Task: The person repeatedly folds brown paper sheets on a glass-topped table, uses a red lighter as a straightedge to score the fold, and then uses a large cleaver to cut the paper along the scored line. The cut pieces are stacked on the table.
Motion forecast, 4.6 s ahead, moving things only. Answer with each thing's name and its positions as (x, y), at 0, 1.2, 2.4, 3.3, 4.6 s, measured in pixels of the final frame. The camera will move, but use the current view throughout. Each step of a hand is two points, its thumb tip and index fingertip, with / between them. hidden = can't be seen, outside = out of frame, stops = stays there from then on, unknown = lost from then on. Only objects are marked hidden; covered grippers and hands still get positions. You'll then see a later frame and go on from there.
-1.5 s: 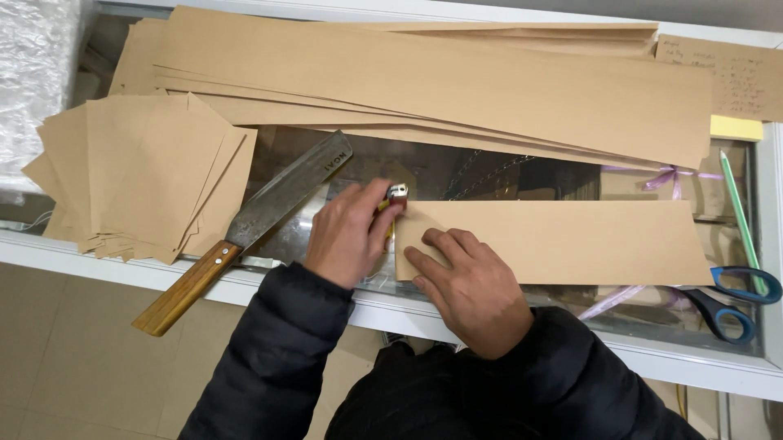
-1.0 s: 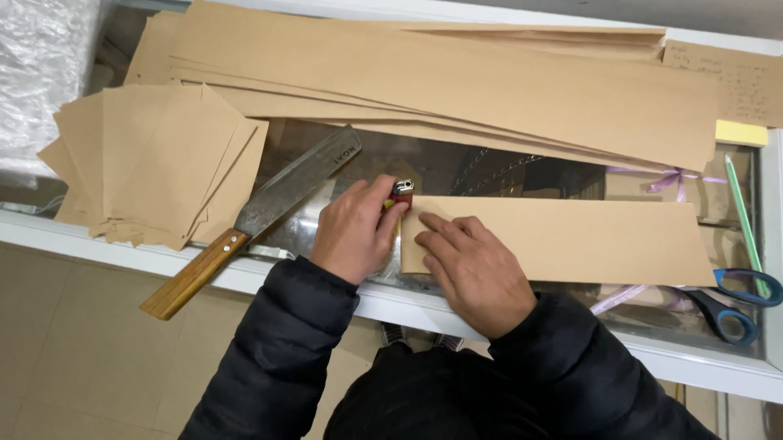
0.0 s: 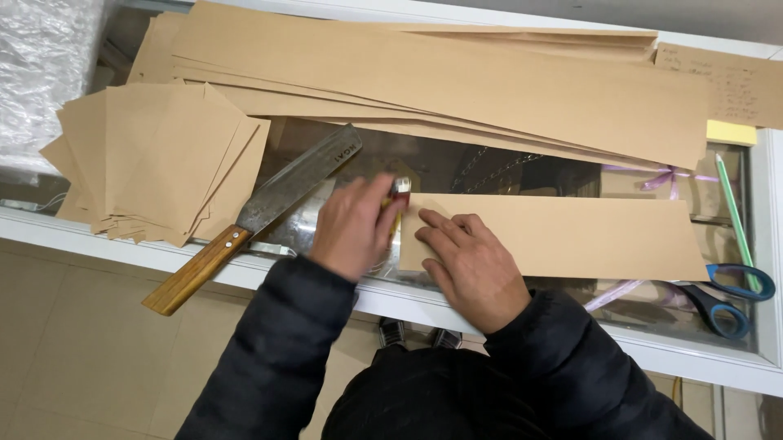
red lighter: (400, 191) (366, 240) stops
cleaver with wooden handle: (259, 213) (259, 213) (260, 216) (371, 241) (436, 238)
brown paper strip: (551, 237) (554, 246) (564, 274) (591, 276) (548, 282)
left hand: (403, 210)/(397, 197) (372, 243)/(352, 207) (254, 248)/(227, 218) (356, 272)/(337, 240) (421, 265)/(403, 230)
right hand: (426, 263)/(416, 235) (475, 245)/(500, 185) (576, 250)/(557, 255) (607, 242)/(585, 245) (560, 260)/(546, 267)

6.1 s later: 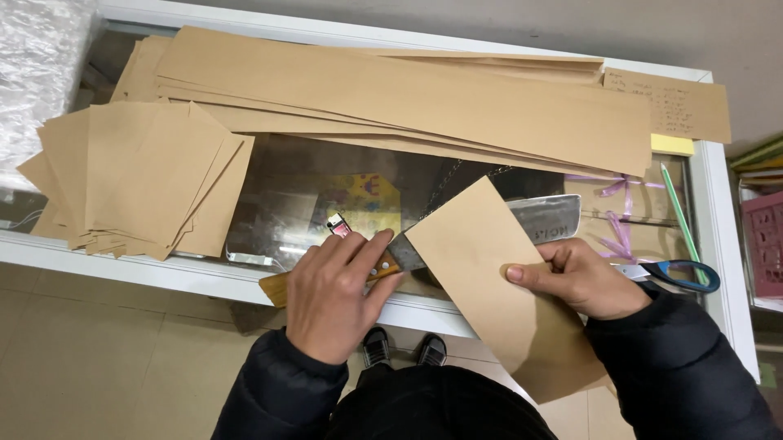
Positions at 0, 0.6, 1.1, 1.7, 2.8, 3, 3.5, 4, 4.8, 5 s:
cleaver with wooden handle: (409, 251) (371, 252) (401, 243) (258, 211) (258, 198) stops
brown paper strip: (505, 287) (534, 294) (512, 299) (549, 240) (396, 216) (365, 216) (379, 209) (376, 206) (470, 248) (470, 249)
left hand: (401, 274)/(385, 235) (359, 282)/(342, 241) (390, 275)/(375, 234) (267, 245)/(232, 220) (353, 227)/(358, 253) (276, 214)/(278, 259) (332, 221)/(340, 255) (290, 216)/(304, 237) (506, 296)/(494, 240) (507, 297)/(495, 242)
right hand: (509, 272)/(499, 282) (538, 279)/(526, 288) (512, 288)/(496, 289) (524, 205)/(538, 197) (490, 267)/(473, 249) (527, 299)/(536, 319) (519, 255)/(545, 202) (536, 231)/(553, 255) (528, 238)/(518, 261) (514, 248)/(531, 265)

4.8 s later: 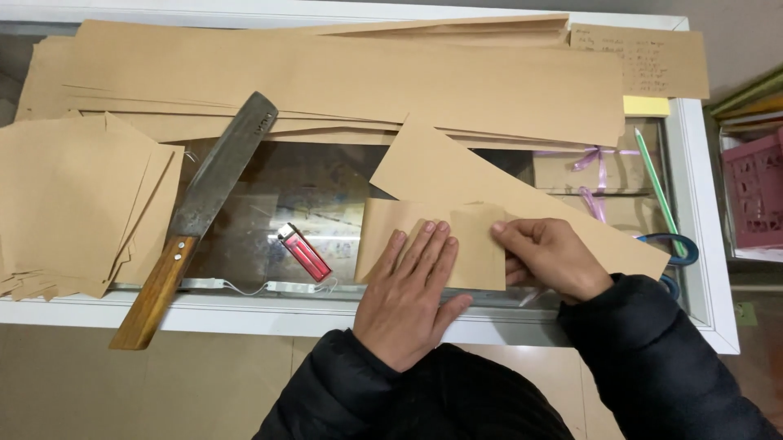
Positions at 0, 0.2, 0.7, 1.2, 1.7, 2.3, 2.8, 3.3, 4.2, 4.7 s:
red lighter: (305, 253) (305, 253) (305, 253) (305, 253) (305, 253) (305, 253) (305, 253) (291, 248) (350, 219) (353, 182)
brown paper strip: (434, 244) (434, 245) (437, 244) (436, 245) (436, 247) (433, 248) (404, 243) (408, 243) (421, 242) (420, 243)
left hand: (473, 297)/(457, 238) (474, 298)/(458, 238) (386, 273)/(380, 227) (385, 273)/(383, 227) (384, 273)/(384, 229) (390, 276)/(385, 229) (378, 268)/(367, 213) (320, 250)/(269, 223) (350, 232)/(353, 216) (355, 196)/(351, 178)
right hand: (496, 225)/(489, 249) (483, 236)/(502, 253) (495, 240)/(501, 256) (493, 241)/(499, 257) (497, 242)/(501, 256) (503, 229)/(508, 240) (396, 247)/(392, 223) (383, 259)/(380, 229) (376, 274)/(373, 244) (378, 273)/(374, 245)

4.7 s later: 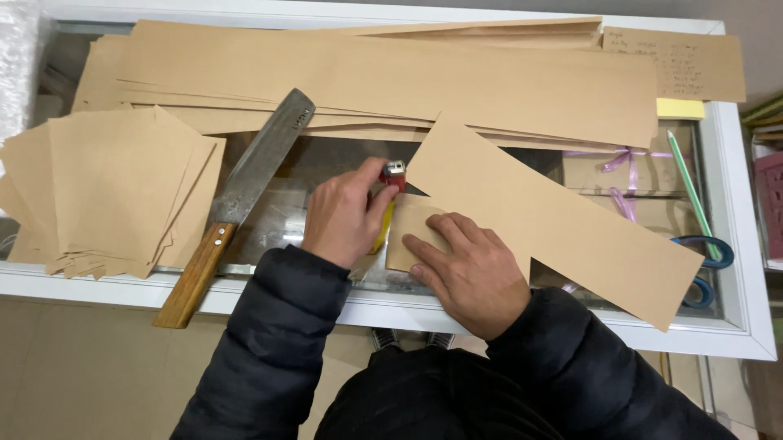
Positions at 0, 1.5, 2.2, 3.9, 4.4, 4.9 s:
red lighter: (394, 177) (394, 179) (331, 247) hidden hidden hidden
brown paper strip: (455, 240) (458, 244) (458, 244) hidden outside outside
left hand: (393, 192)/(390, 175) (394, 198)/(387, 183) (328, 255)/(322, 215) unknown
right hand: (414, 267)/(408, 241) (415, 270)/(411, 241) (460, 267)/(486, 198) outside outside outside

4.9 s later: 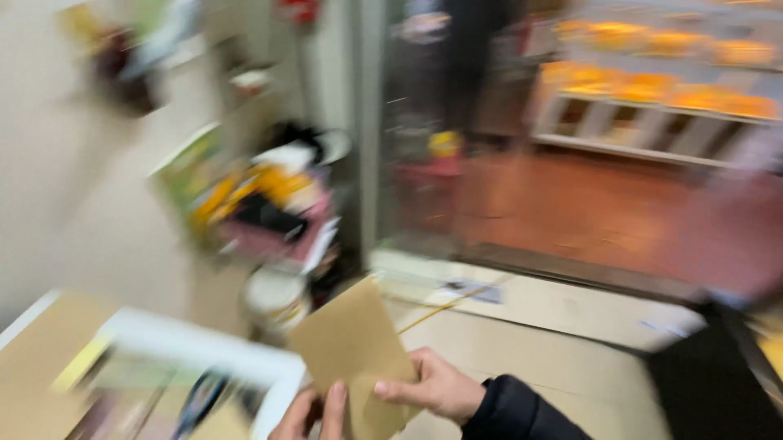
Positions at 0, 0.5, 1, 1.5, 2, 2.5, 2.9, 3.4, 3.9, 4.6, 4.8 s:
brown paper strip: (355, 354) outside outside outside outside outside outside outside outside outside outside
left hand: (327, 395)/(332, 413) outside unknown
right hand: (379, 391)/(369, 388) outside outside outside outside outside outside outside outside outside outside

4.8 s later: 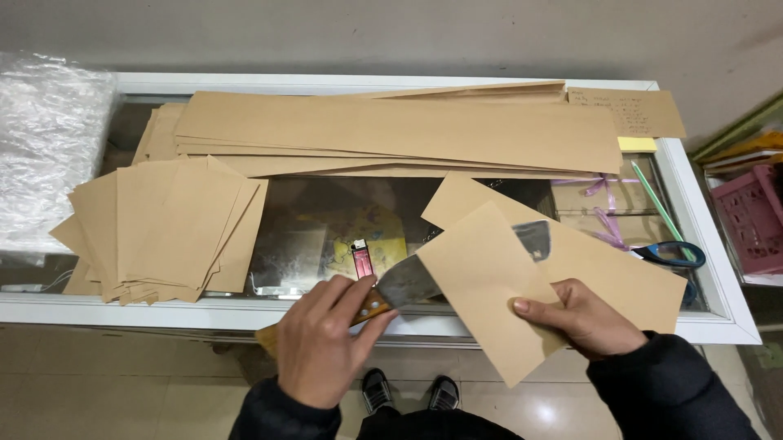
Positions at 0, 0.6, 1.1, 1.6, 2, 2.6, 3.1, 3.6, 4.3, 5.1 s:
cleaver with wooden handle: (405, 282) (376, 285) (407, 277) (374, 289) (413, 280) (294, 258) (300, 228) stops
brown paper strip: (495, 291) (523, 288) (483, 297) (514, 305) (487, 320) (502, 304) (456, 249) (304, 251) (186, 219) (186, 219)
brown paper strip: (570, 257) (570, 257) (570, 257) (570, 257) (570, 257) (570, 257) (570, 257) (570, 257) (510, 232) (602, 267)
left hand: (394, 314)/(371, 282) (368, 316)/(344, 282) (409, 303)/(388, 270) (366, 320)/(342, 286) (409, 311)/(389, 276) (297, 288)/(269, 263) (308, 265)/(280, 239) (266, 289)/(215, 248) (224, 275)/(208, 259) (515, 300)/(486, 264)
right hand: (516, 305)/(510, 324) (541, 303)/(539, 323) (511, 308)/(505, 325) (535, 314)/(531, 332) (511, 327)/(511, 346) (517, 311)/(526, 309) (473, 262)/(458, 273) (390, 292)/(365, 290) (507, 241)/(529, 206) (573, 254)/(572, 264)

